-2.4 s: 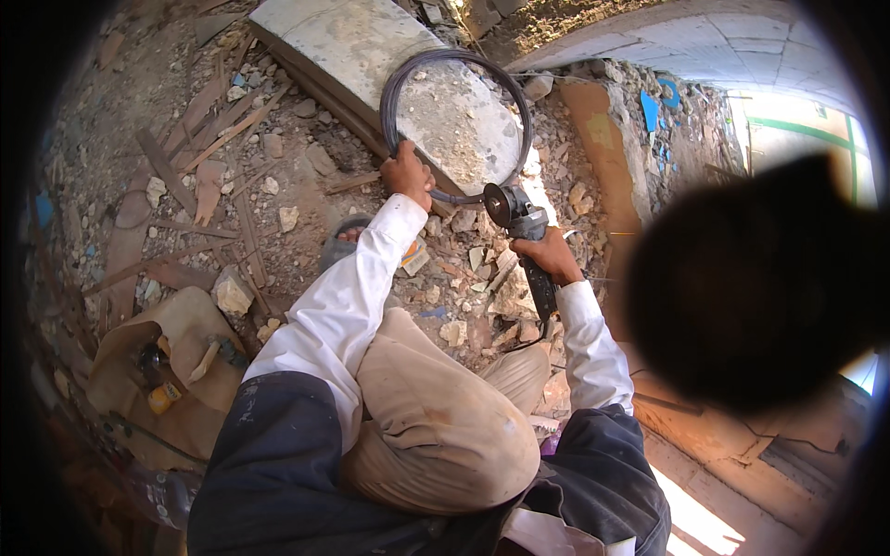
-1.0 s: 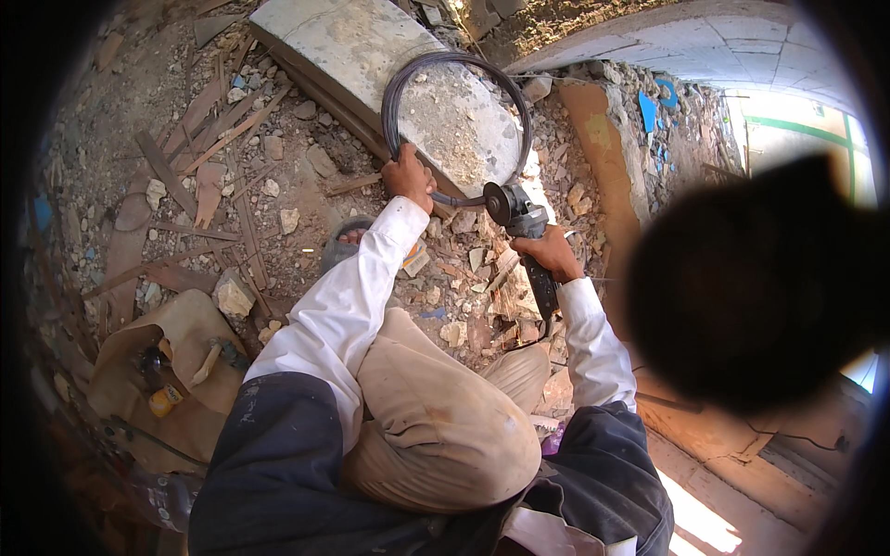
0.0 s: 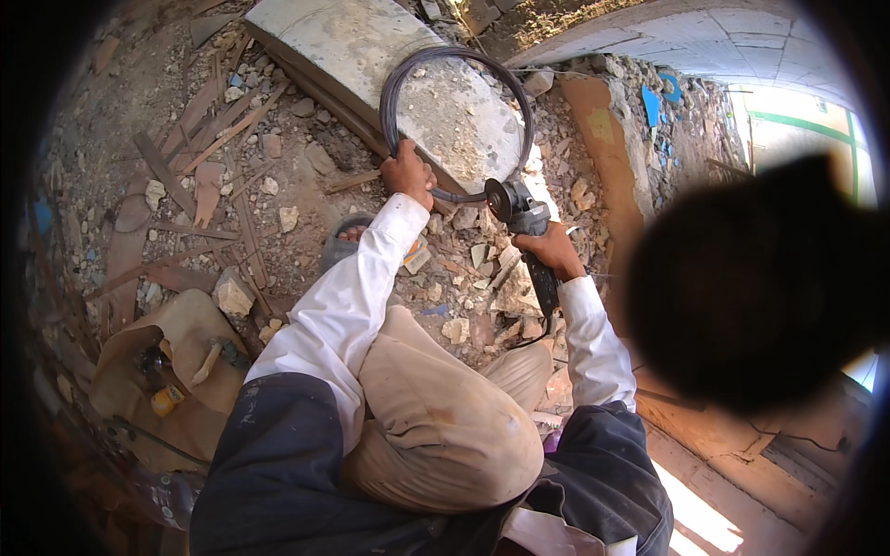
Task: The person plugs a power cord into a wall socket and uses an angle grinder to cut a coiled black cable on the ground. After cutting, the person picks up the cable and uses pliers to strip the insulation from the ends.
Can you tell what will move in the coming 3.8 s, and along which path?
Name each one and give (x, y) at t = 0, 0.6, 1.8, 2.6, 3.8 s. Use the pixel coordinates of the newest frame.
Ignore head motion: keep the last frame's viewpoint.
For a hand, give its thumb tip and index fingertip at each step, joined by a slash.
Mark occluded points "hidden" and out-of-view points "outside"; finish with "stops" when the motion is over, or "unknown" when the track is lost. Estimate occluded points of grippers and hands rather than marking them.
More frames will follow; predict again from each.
coiled black wire bundle: (389, 93) (389, 91) (432, 70) (623, 219) (623, 219)
black angle grinder: (531, 238) (529, 234) (565, 256) (544, 245) (578, 396)
left hand: (411, 139)/(407, 160) (412, 140)/(406, 159) (409, 157)/(407, 165) (491, 304)/(492, 289) (551, 401)/(559, 375)
right hand: (517, 240)/(522, 237) (517, 238)/(522, 234) (574, 242)/(570, 243) (563, 230)/(554, 234) (597, 397)/(586, 387)

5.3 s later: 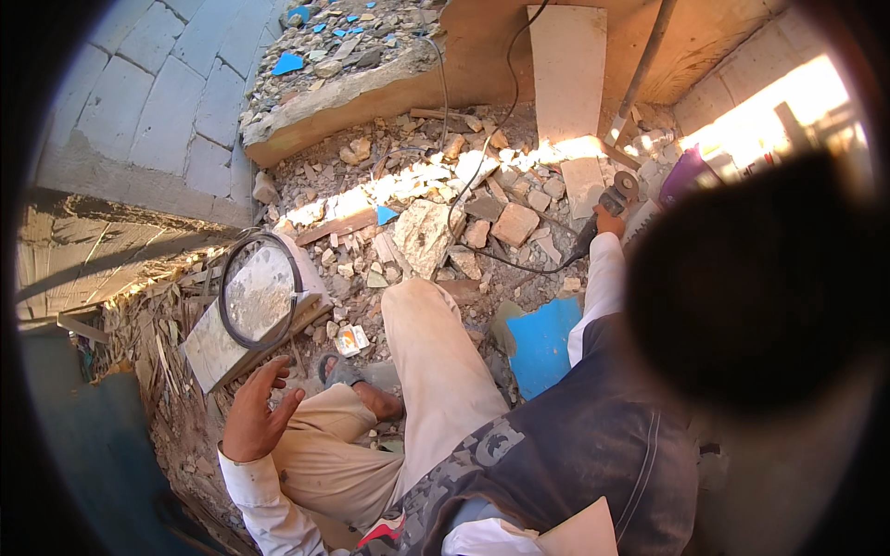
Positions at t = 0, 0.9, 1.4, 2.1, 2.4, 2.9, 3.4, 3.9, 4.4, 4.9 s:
left hand: (300, 397)/(285, 360) (296, 380)/(280, 356) (307, 344)/(298, 334) (305, 400)/(308, 385) (221, 379)/(231, 362) unknown
right hand: (594, 206)/(605, 217) (594, 223)/(614, 226) (562, 253)/(575, 243) (510, 247)/(537, 242) unknown

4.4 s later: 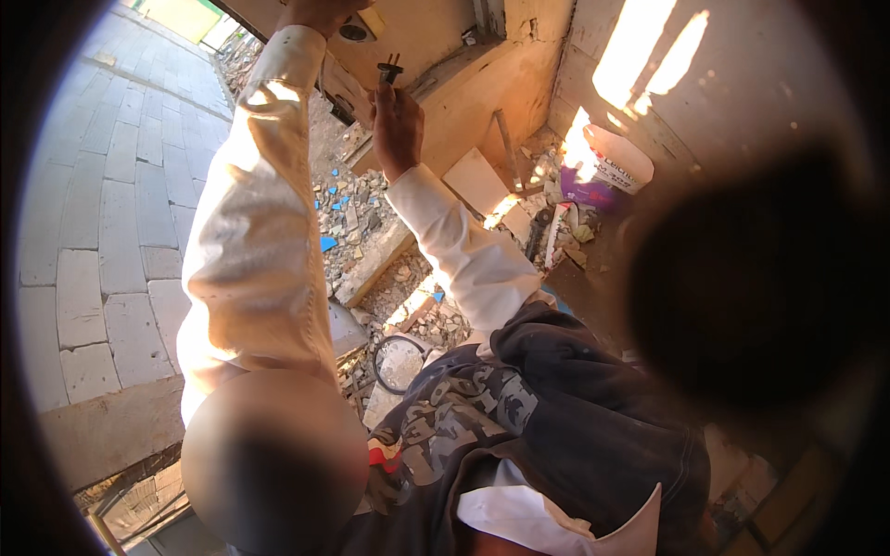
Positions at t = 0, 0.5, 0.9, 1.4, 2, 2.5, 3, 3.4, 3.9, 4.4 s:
coiled black wire bundle: (377, 356) (377, 356) (377, 356) (377, 356) (360, 378) (334, 380) (306, 383) (344, 399) (343, 357) (316, 282)
black power plug with cord: (388, 75) (581, 219) (589, 312) hidden hidden hidden hidden hidden hidden hidden
left hand: (324, 30)/(334, 7) (286, 39)/(256, 24) (352, 328)/(344, 325) (442, 419)/(439, 421) (427, 386)/(422, 382) (394, 388)/(392, 385) (346, 388)/(341, 385) (299, 399)/(298, 400) (258, 380)/(265, 377) (244, 265)/(253, 262)
right hand: (364, 96)/(355, 115) (572, 225)/(570, 230) (593, 299)/(589, 305) (591, 327)/(588, 331) (507, 363)/(513, 362) (493, 364)/(498, 364) (476, 336)/(477, 317) (336, 321)/(339, 300) (295, 198)/(322, 212) (232, 208)/(247, 212)

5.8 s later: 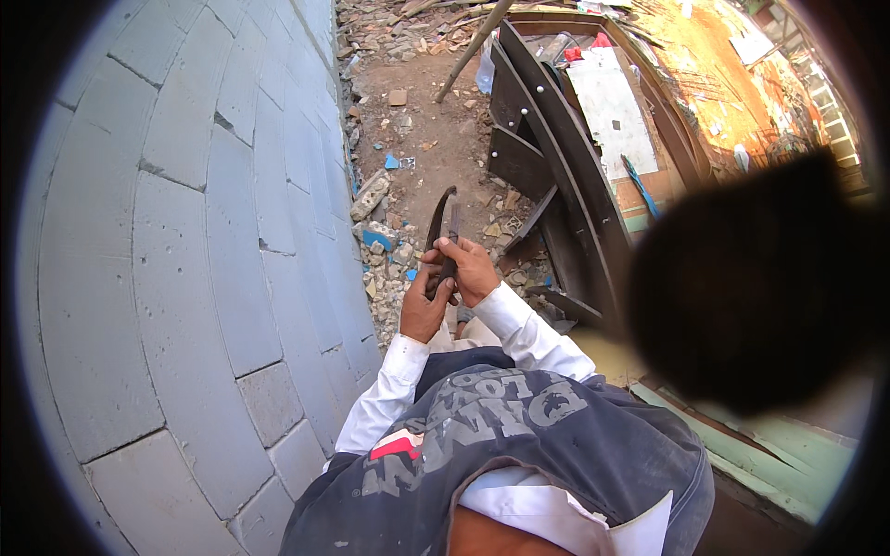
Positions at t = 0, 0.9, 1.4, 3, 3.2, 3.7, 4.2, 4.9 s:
coiled black wire bundle: (437, 250) (397, 55) (410, 3) outside outside outside (611, 1) (607, 28)
left hand: (450, 282)/(450, 274) (434, 67)/(437, 82) (438, 14)/(439, 19) outside outside outside outside (604, 18)/(600, 19)
right hand: (443, 238)/(437, 246) outside/(424, 8) outside outside outside outside outside/(626, 5) (614, 74)/(614, 76)

